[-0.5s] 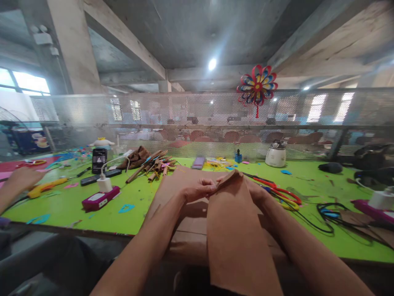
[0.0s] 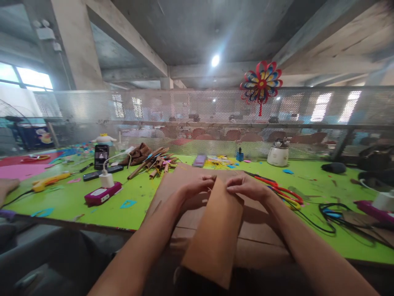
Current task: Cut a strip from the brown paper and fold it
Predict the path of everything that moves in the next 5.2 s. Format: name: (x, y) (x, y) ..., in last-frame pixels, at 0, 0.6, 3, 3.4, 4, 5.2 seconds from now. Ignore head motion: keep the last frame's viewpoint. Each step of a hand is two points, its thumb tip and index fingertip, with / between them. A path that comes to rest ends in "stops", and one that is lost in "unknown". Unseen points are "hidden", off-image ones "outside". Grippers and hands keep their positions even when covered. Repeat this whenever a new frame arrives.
brown paper strip: (215, 226) (220, 230) (228, 229) (224, 228) (228, 227) (228, 218)
left hand: (218, 183)/(219, 186) (216, 199)/(214, 200) (220, 203)/(216, 205) (218, 199)/(215, 201) (222, 201)/(222, 202) (213, 186)/(211, 194)
right hand: (228, 191)/(224, 191) (222, 200)/(221, 202) (232, 202)/(235, 203) (233, 202)/(236, 205) (231, 201)/(232, 204) (226, 186)/(223, 189)

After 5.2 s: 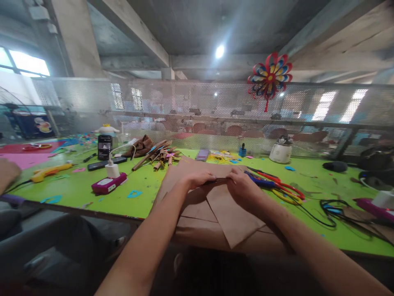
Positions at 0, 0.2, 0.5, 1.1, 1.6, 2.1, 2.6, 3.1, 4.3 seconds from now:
brown paper strip: (231, 210) (230, 209) (229, 209) (230, 213) (232, 214) (231, 215) (229, 213) (229, 209) (220, 206)
left hand: (217, 179)/(215, 187) (222, 181)/(220, 187) (220, 183)/(223, 186) (223, 188)/(222, 190) (224, 187)/(223, 189) (226, 186)/(221, 189) (224, 185)/(218, 189) (223, 180)/(215, 185) (224, 176)/(226, 185)
right hand: (230, 179)/(227, 182) (233, 179)/(227, 179) (232, 178)/(227, 176) (229, 183)/(234, 188) (226, 183)/(230, 188) unknown

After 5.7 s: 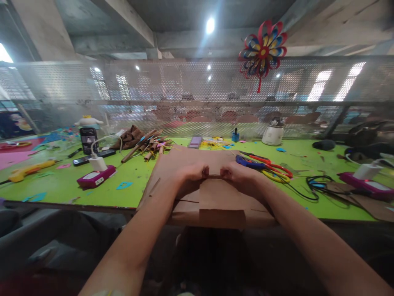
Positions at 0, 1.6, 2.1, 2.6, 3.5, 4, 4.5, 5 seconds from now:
brown paper strip: (220, 198) (215, 197) (210, 197) (211, 197) (222, 193) (221, 193) (219, 189) (221, 187)
left hand: (204, 178)/(206, 178) (209, 170)/(207, 174) (211, 169)/(207, 175) (214, 171)/(209, 176) (217, 169)/(215, 173) (214, 172)/(208, 176) (214, 170)/(206, 176) (211, 169)/(206, 174)

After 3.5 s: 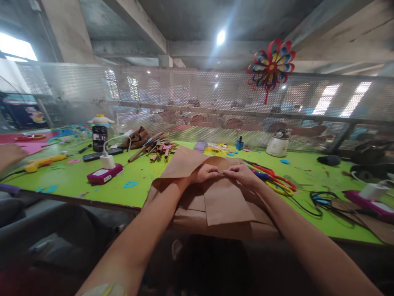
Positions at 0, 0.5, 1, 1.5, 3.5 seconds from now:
left hand: (222, 176)/(220, 179) (219, 178)/(213, 182) (219, 176)/(211, 181) (216, 175)/(211, 179) (213, 159)/(216, 168)
right hand: (224, 172)/(228, 178) (229, 174)/(232, 180) (229, 173)/(236, 177) (228, 174)/(229, 175) (227, 184)/(227, 185)

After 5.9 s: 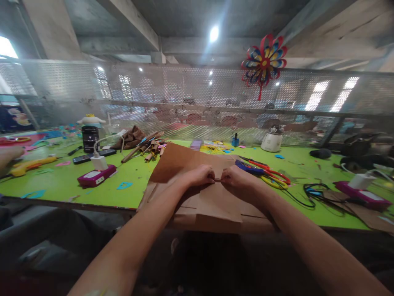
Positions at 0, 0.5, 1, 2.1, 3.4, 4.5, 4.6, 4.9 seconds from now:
right hand: (226, 181)/(225, 185) (226, 183)/(227, 184) (229, 185)/(229, 185) (222, 177)/(221, 178) (219, 173)/(221, 180) (218, 177)/(222, 183) (220, 175)/(225, 182) (221, 175)/(228, 180)

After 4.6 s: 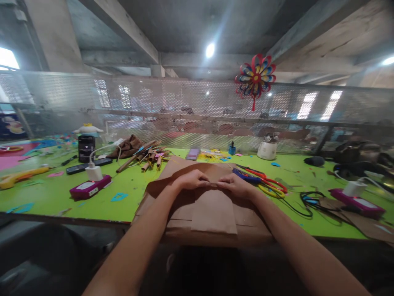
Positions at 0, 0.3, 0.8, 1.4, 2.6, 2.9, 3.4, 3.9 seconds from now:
brown paper strip: (214, 210) (215, 209) (215, 214) (216, 206) (236, 194) (217, 212) stops
left hand: (210, 186)/(209, 188) (209, 185)/(205, 188) (215, 189)/(212, 190) (209, 185)/(207, 188) (215, 181)/(216, 184) (214, 183)/(213, 186) (210, 192)/(208, 191) (203, 192)/(208, 193)
right hand: (217, 186)/(223, 192) (219, 185)/(226, 190) (214, 188)/(217, 192) (222, 182)/(229, 188) (223, 181)/(222, 181) (219, 190)/(223, 191) (217, 191)/(218, 194) (225, 192)/(222, 194)

